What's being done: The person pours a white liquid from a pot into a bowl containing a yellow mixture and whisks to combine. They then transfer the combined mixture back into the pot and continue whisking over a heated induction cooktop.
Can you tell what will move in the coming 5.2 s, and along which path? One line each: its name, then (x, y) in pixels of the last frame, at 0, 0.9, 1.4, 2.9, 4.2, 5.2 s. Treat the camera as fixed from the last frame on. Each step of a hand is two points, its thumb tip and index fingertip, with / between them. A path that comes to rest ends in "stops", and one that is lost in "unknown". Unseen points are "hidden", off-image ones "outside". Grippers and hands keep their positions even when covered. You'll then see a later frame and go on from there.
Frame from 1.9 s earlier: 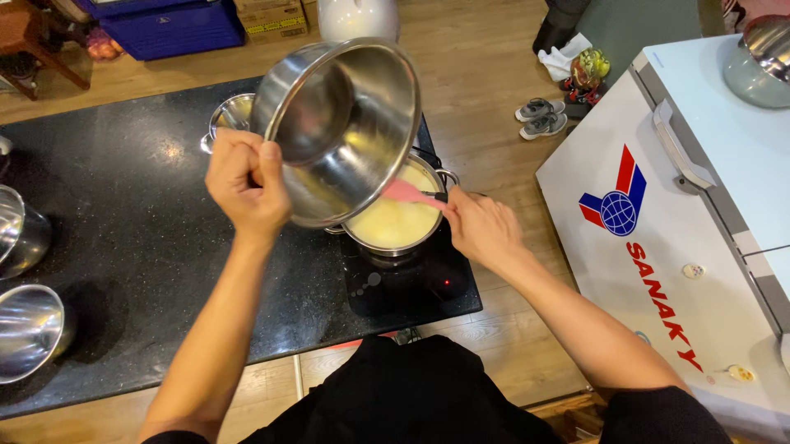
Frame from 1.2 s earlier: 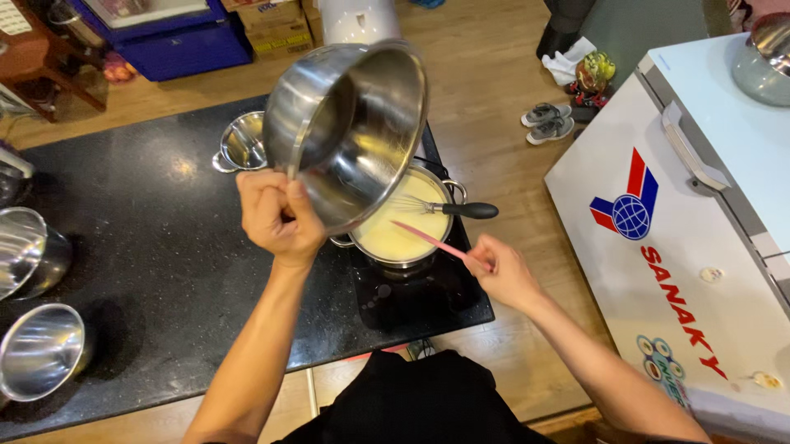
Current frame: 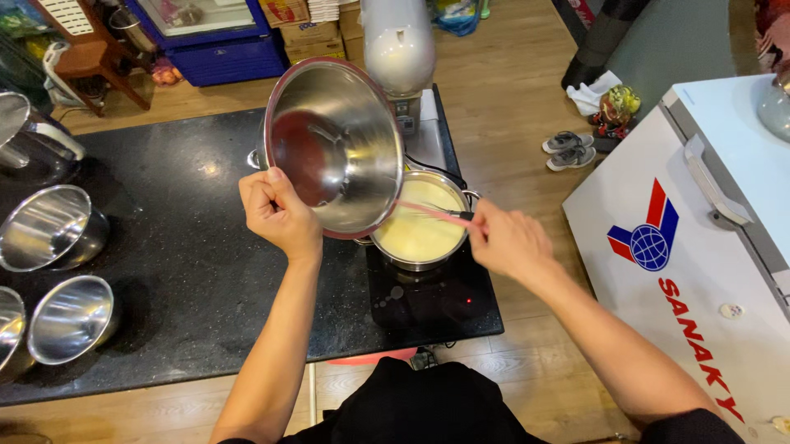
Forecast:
large steel mixing bowl: (333, 148) (341, 159) (339, 153) (243, 254) (269, 248) (269, 248)
pink silicone spatula: (441, 216) (446, 190) (452, 230) (451, 241) (241, 271) (241, 271)
left hand: (275, 169)/(285, 204) (305, 185)/(310, 219) (297, 185)/(304, 213) (166, 288)/(183, 276) (264, 306)/(271, 314) (350, 245)/(362, 255)
right hand: (473, 228)/(482, 222) (476, 207)/(487, 206) (480, 244)/(490, 239) (454, 260)/(458, 262) (384, 322)/(396, 297) (466, 329)/(486, 284)

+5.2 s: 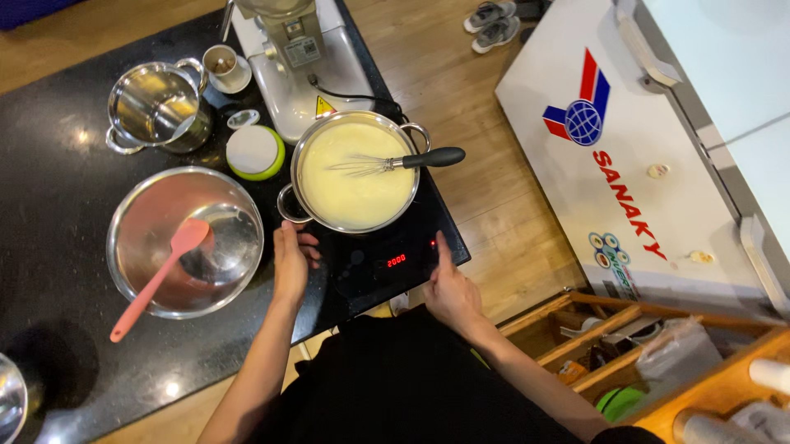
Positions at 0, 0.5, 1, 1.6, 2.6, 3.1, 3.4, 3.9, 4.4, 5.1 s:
black-handled wire whisk: (397, 162) (389, 149) (372, 156) (389, 157) (400, 156) (391, 156) (401, 151) (394, 153) (383, 158) (390, 132)
left hand: (286, 224)/(303, 229) (381, 264)/(340, 233) (384, 262)/(343, 228) (384, 262)/(342, 228) (276, 188)/(292, 207) (275, 188)/(288, 209) (279, 190)/(287, 209) (277, 191)/(292, 206) (276, 191)/(285, 209) (273, 190)/(283, 211)
right hand: (434, 283)/(446, 232) (418, 135)/(428, 125) (379, 122)/(380, 152) (405, 107)/(409, 146) (376, 123)/(382, 130) (363, 119)/(385, 138) (373, 117)/(381, 132) (362, 124)/(382, 138) (351, 125)/(379, 149) (372, 105)/(376, 134)

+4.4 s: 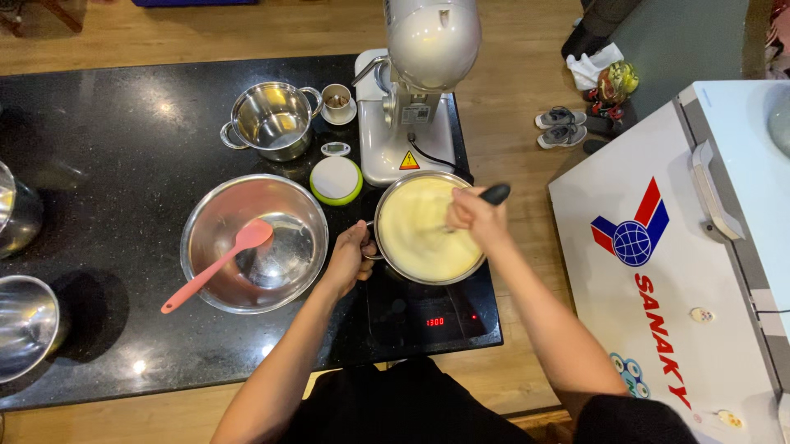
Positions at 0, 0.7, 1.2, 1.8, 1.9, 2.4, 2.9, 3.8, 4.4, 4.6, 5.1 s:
black-handled wire whisk: (464, 218) (475, 197) (488, 200) (467, 197) (458, 211) (458, 206) (484, 197) (476, 197) (462, 210) (473, 193) (492, 196)
right hand: (460, 187)/(478, 214) (480, 174)/(476, 199) (472, 177)/(484, 205) (471, 173)/(472, 198) (447, 187)/(471, 212) (474, 184)/(473, 188) (478, 172)/(480, 193) (483, 173)/(485, 195) (462, 179)/(476, 205) (484, 171)/(482, 197) (478, 172)/(488, 201)

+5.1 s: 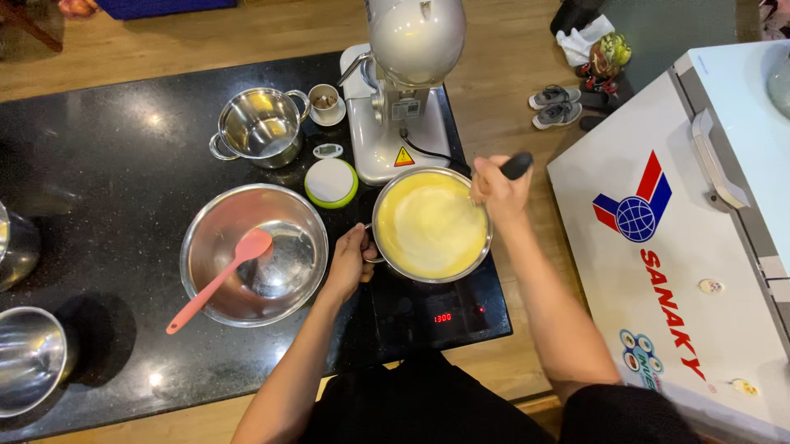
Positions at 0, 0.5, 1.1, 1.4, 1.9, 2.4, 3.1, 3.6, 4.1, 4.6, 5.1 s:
black-handled wire whisk: (488, 191) (481, 200) (468, 198) (464, 207) (464, 206) (467, 198) (486, 191) (482, 202) (476, 210) (468, 215) (465, 213)
right hand: (472, 167)/(484, 196) (470, 176)/(479, 196) (475, 175)/(478, 193) (466, 179)/(471, 194) (469, 178)/(467, 189) (473, 173)/(478, 190) (467, 170)/(478, 193) (472, 174)/(486, 196) (473, 181)/(480, 194) (469, 182)/(480, 195) (460, 179)/(478, 204)

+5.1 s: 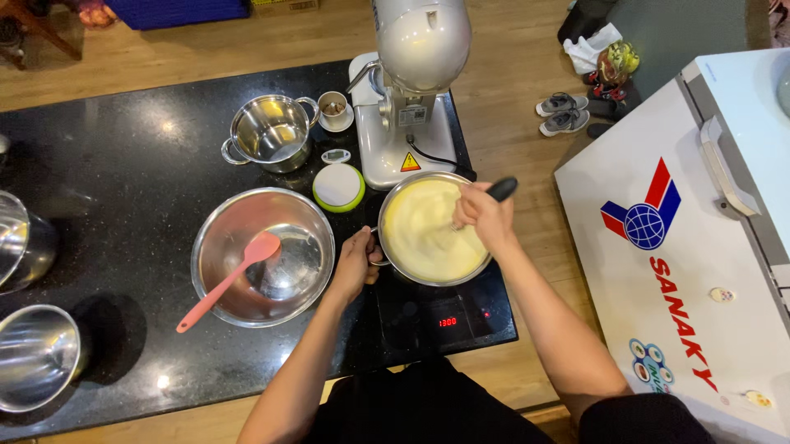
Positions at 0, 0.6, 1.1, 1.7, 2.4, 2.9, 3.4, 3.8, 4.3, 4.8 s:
black-handled wire whisk: (469, 216) (471, 212) (465, 213) (469, 216) (490, 195) (479, 205) (469, 214) (487, 198) (482, 207) (472, 209)
right hand: (464, 182)/(482, 207) (466, 179)/(475, 196) (462, 182)/(478, 200) (467, 183)/(478, 198) (479, 166)/(488, 195) (474, 176)/(480, 194) (470, 180)/(481, 198) (483, 170)/(490, 199) (476, 176)/(485, 198) (471, 182)/(473, 186)

